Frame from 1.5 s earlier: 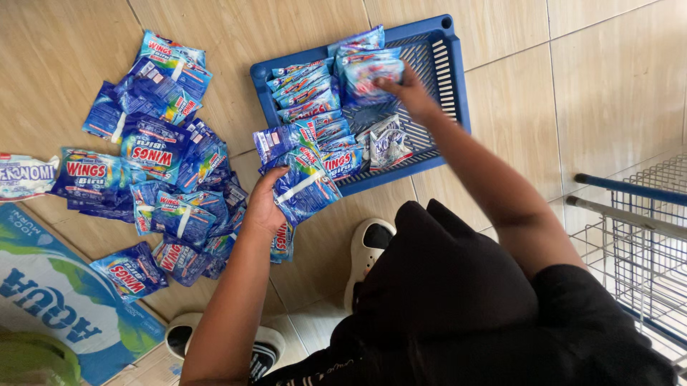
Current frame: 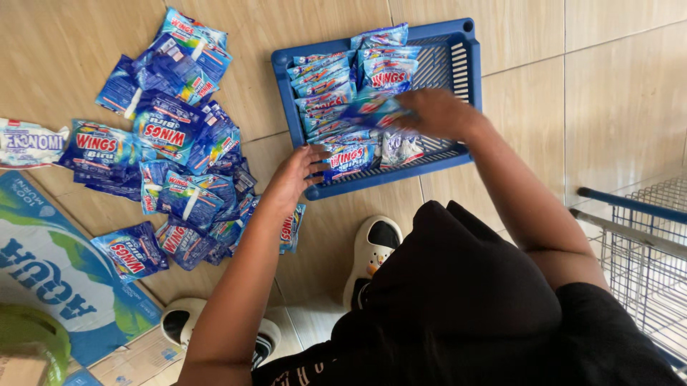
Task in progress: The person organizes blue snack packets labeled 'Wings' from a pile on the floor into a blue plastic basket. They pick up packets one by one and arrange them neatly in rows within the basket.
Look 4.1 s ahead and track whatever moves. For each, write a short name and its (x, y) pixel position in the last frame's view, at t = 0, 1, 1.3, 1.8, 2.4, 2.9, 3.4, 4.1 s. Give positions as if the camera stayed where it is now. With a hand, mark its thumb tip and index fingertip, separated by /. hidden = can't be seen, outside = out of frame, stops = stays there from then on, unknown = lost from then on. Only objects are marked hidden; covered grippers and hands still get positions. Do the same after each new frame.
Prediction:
bunch of blue Wings packets: (371, 109) (385, 86) stops
bunch of blue Wings packets: (188, 56) (188, 56) (195, 35) (198, 53) (317, 118) (314, 134) (336, 155) (341, 136)
left hand: (305, 149)/(323, 151) (222, 88)/(201, 73) (197, 62)/(149, 5) (195, 57)/(172, 33) (287, 118)/(295, 108) (300, 122)/(336, 135) (299, 119)/(339, 136) (309, 138)/(321, 130)
right hand: (395, 126)/(398, 113) (377, 105)/(380, 71) (374, 112)/(375, 79) (377, 116)/(374, 83) (355, 124)/(350, 114) (329, 112)/(336, 91) (364, 134)/(360, 121) (351, 134)/(359, 95)

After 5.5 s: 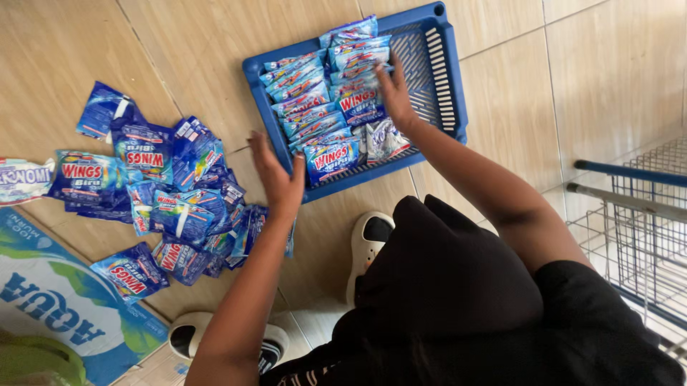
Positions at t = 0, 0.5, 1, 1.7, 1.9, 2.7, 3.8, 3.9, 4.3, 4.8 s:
white Ekonomi packet: (386, 140) (386, 140) (386, 140) (386, 140) (386, 140) (388, 133) (404, 28) (399, 31) (405, 24) (405, 24)
bunch of blue Wings packets: (143, 152) (143, 152) (143, 152) (143, 152) (143, 152) (143, 152) (143, 152) (143, 152) (137, 134) (253, 121)
right hand: (380, 70)/(390, 54) (346, 49)/(349, 33) (339, 30)/(342, 27) (345, 48)/(336, 49) (320, 58)/(311, 56) (398, 140)/(406, 127) (397, 55)/outside (394, 59)/(423, 0) (366, 88)/(380, 44) (320, 142)/(313, 88)

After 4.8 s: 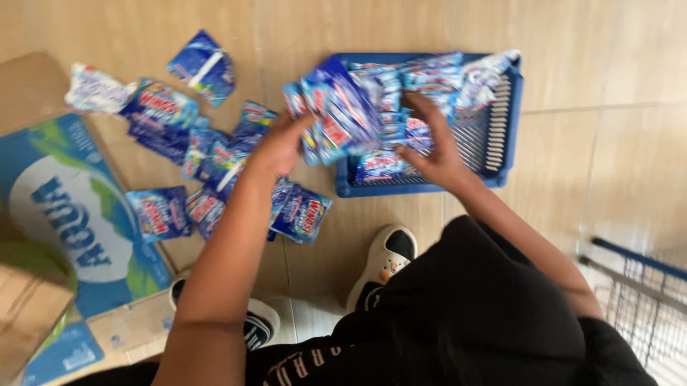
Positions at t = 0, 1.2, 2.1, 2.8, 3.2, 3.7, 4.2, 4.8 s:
bunch of blue Wings packets: (333, 110) (373, 187) (424, 127) (383, 163) (385, 169) (388, 174) (429, 139) (430, 133)
left hand: (313, 117)/(318, 108) (374, 164)/(371, 156) (362, 164)/(382, 164) (345, 144)/(358, 130) (367, 156)/(373, 144) (382, 163)/(378, 154) (396, 191)/(397, 173) (369, 169)/(370, 159)
right hand: (395, 148)/(410, 97) (387, 191)/(386, 153) (493, 113)/(479, 94) (410, 167)/(408, 143) (399, 162)/(398, 152) (397, 177)/(399, 159) (438, 136)/(453, 123) (442, 124)/(462, 111)

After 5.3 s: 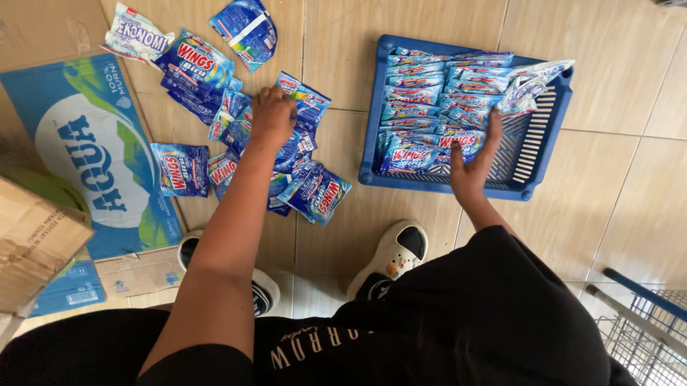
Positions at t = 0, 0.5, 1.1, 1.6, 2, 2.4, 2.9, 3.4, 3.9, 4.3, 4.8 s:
blue Wings packet: (303, 102) (424, 144) (446, 168) (452, 171) stops
bunch of blue Wings packets: (243, 134) (243, 134) (243, 134) (243, 134) (243, 134) (243, 134) (243, 134) (253, 134) (404, 137) (394, 139) (400, 149)
blue Wings packet: hidden hidden hidden hidden hidden hidden hidden hidden (433, 162) (546, 165) (488, 152)
left hand: (295, 124)/(295, 114) (399, 145)/(394, 142) (379, 147)/(378, 133) (417, 189)/(425, 146) (417, 188)/(422, 148) (416, 187)/(419, 147) (298, 138)/(248, 106) (267, 130)/(250, 103) (401, 145)/(406, 118) (389, 130)/(390, 114) (396, 139)/(399, 124)
right hand: (456, 144)/(494, 116) (437, 150)/(436, 141) (452, 169)/(459, 152) (452, 170)/(474, 129) (451, 105)/(469, 66) (454, 104)/(481, 71) (434, 140)/(453, 106) (405, 143)/(413, 108) (438, 168)/(446, 131) (537, 171)/(552, 161) (474, 177)/(483, 154)

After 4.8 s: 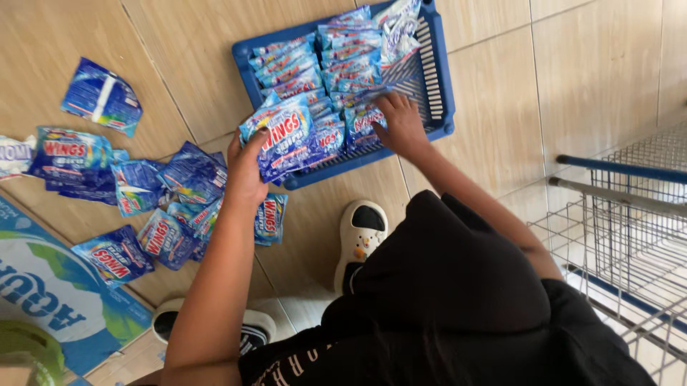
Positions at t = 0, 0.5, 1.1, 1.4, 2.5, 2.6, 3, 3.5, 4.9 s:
white Ekonomi packet: (398, 21) (398, 21) (398, 21) (398, 21) (396, 40) (403, 36) (375, 53) (317, 122) (399, 30)
white Ekonomi packet: (398, 47) (398, 47) (398, 47) (398, 47) (399, 65) (404, 61) (361, 84) (309, 83) (322, 84)
bunch of blue Wings packets: (281, 136) (289, 138) (335, 138) (357, 153) (239, 119) (241, 118) (256, 120) (300, 142) (389, 21)
left hand: (264, 131)/(264, 115) (268, 135)/(270, 117) (323, 136)/(318, 119) (349, 149)/(341, 133) (228, 126)/(224, 117) (233, 126)/(230, 118) (245, 127)/(245, 117) (283, 140)/(290, 131) (275, 137)/(276, 129)
right hand: (375, 128)/(371, 103) (372, 128)/(362, 116) (359, 144)/(347, 104) (368, 155)/(360, 132) (408, 46)/(408, 27) (420, 44)/(423, 26) (390, 66)/(386, 34) (329, 132)/(318, 107) (417, 28)/outside

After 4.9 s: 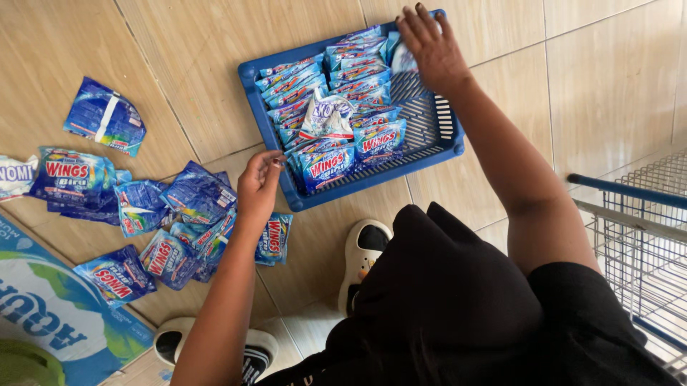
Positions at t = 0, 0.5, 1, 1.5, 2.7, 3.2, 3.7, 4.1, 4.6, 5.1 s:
white Ekonomi packet: (404, 58) (403, 64) (404, 65) (417, 116) (418, 143) stops
white Ekonomi packet: (326, 116) (326, 116) (326, 116) (326, 116) (326, 116) (321, 114) (415, 135) (387, 142) (394, 145) (400, 148)
bunch of blue Wings packets: (394, 48) (401, 52) (411, 42) stops
blue Wings packet: (199, 194) (199, 194) (199, 194) (199, 194) (199, 194) (199, 194) (199, 194) (199, 194) (201, 182) (220, 176)
left hand: (278, 162)/(279, 154) (277, 163)/(279, 156) (277, 163)/(280, 155) (276, 161)/(278, 154) (373, 189)/(362, 146) (370, 202)/(365, 167) (348, 204)/(345, 172) (277, 157)/(260, 139) (203, 189)/(169, 165) (218, 181)/(215, 163)
right hand: (421, 54)/(402, 20) (409, 76)/(407, 32) (410, 75)/(415, 43) (442, 108)/(433, 106) (443, 154)/(422, 143) (329, 125)/(337, 81) (430, 123)/(421, 116) (395, 131)/(396, 116) (344, 148)/(336, 134) (329, 166)/(319, 150)

